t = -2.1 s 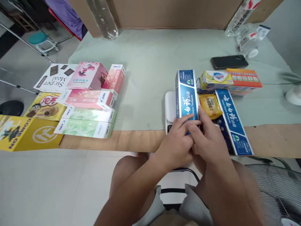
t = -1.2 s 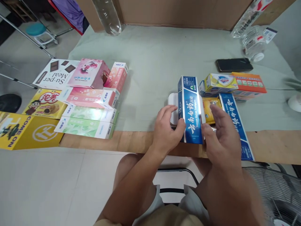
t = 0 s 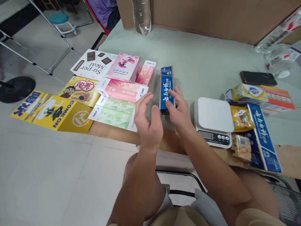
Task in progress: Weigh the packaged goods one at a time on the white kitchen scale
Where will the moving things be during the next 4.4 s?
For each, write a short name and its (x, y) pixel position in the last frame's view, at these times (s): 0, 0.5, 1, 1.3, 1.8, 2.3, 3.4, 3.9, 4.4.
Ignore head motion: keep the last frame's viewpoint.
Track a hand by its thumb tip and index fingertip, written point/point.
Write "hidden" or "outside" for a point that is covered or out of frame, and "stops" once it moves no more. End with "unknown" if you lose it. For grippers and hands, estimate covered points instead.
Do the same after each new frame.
blue toothpaste box: (166, 89) (162, 87) (157, 84) stops
blue toothpaste box: (263, 136) (263, 136) (263, 136) (263, 136) (263, 136) (263, 136) outside (234, 106) (226, 110)
left hand: (152, 106)/(155, 96) (130, 101)/(132, 91) (132, 99)/(133, 92) (130, 99)/(132, 91) (138, 103)/(147, 109) (244, 144)/(239, 148) outside (254, 153)/(241, 121) (224, 129)/(210, 110)
right hand: (167, 102)/(166, 90) (160, 105)/(162, 89) (154, 102)/(155, 88) (154, 102)/(154, 89) (171, 115)/(165, 109) (269, 132)/(261, 130) outside (230, 123)/(235, 102) (236, 124)/(243, 106)

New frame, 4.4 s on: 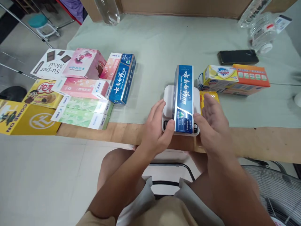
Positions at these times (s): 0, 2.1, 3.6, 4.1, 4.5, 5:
blue toothpaste box: (184, 99) (137, 82) (136, 79) stops
yellow packet: (210, 97) (210, 97) (210, 97) (224, 102) (183, 107) (183, 105)
left hand: (174, 120)/(167, 101) (133, 114)/(136, 106) (209, 118)/(211, 111) (209, 126)/(213, 118) (169, 114)/(165, 99) (177, 113)/(173, 100)
right hand: (192, 113)/(202, 93) (137, 105)/(135, 90) (223, 106)/(225, 103) (228, 103)/(234, 98) (191, 106)/(191, 99) (184, 117)/(186, 102)

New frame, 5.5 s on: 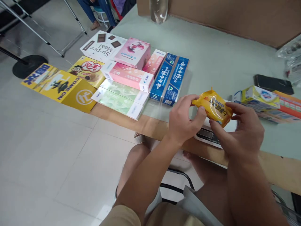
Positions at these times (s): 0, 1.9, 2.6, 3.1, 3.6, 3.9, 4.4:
yellow packet: (213, 107) (112, 85) stops
clear-wrapped pastry: (241, 151) (241, 151) (256, 141) (229, 113) (217, 113) (204, 113) (158, 107)
left hand: (203, 106)/(202, 100) (228, 124)/(218, 132) (241, 144)/(258, 127) (221, 118)/(216, 103) (224, 121)/(216, 124) (187, 100)/(179, 117) (139, 84)/(131, 107)
right hand: (210, 120)/(221, 105) (292, 142)/(278, 143) (266, 138)/(261, 135) (239, 131)/(240, 123) (209, 121)/(213, 115) (197, 121)/(207, 108) (162, 122)/(162, 123)

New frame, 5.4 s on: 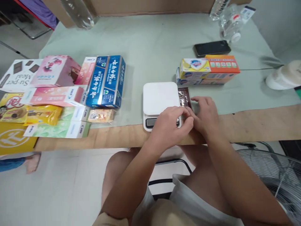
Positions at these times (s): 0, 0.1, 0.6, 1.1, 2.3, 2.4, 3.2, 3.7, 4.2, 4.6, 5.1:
dark brown snack packet: (184, 99) (185, 99) (197, 100) (166, 95) (96, 120) (101, 118) (98, 114) stops
yellow and white soap box: (195, 67) (195, 67) (195, 67) (195, 67) (195, 67) (195, 67) (195, 67) (195, 67) (195, 67) (181, 63) (163, 95)
left hand: (189, 118)/(189, 123) (196, 120)/(197, 124) (209, 124)/(209, 122) (171, 112)/(171, 102) (39, 130)/(45, 138) (43, 129)/(46, 139) (55, 122)/(64, 138) (150, 114)/(150, 125) (192, 63)/(187, 73) (176, 65)/(178, 67) (154, 107)/(144, 91)
right hand: (189, 108)/(190, 100) (190, 110)/(190, 99) (197, 112)/(203, 106) (168, 111)/(171, 110) (107, 123)/(101, 120) (113, 119)/(107, 117) (117, 125)/(99, 120) (199, 87)/(207, 72) (196, 85)/(205, 66) (197, 81)/(194, 71) (185, 95)/(182, 90)

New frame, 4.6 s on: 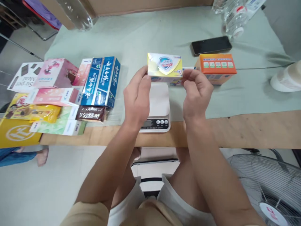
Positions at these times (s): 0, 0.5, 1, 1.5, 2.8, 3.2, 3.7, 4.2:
yellow and white soap box: (165, 67) (151, 98) (143, 102) (117, 97) (120, 98) stops
blue and white soap box: (185, 74) (185, 74) (185, 74) (185, 74) (185, 74) (180, 74) (148, 89) (150, 98)
left hand: (152, 72)/(160, 72) (141, 110)/(133, 94) (145, 115)/(134, 97) (121, 107)/(108, 101) (165, 90)/(166, 81) (169, 81)/(171, 71) (139, 98)/(138, 87) (145, 112)/(135, 92)
right hand: (184, 84)/(180, 75) (173, 99)/(171, 94) (152, 100)/(152, 92) (117, 109)/(116, 99) (179, 85)/(185, 80) (180, 82)/(183, 79) (165, 86)/(163, 88) (163, 92)/(161, 92)

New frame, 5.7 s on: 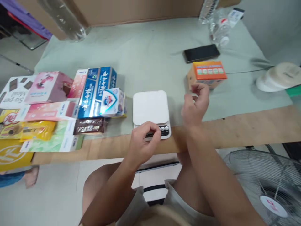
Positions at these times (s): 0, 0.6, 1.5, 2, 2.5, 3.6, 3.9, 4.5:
orange soap pack: (207, 74) (209, 72) (152, 101) (149, 101) (151, 98) (115, 67) (117, 77) (115, 80)
left hand: (158, 130)/(159, 136) (206, 66)/(206, 75) unknown
right hand: (189, 96)/(191, 86) (209, 84)/(218, 73) (173, 96)/(160, 97) (178, 88)/(175, 85) (168, 86)/(165, 85) (131, 96)/(128, 74) (128, 101)/(127, 83) (130, 98)/(131, 85)

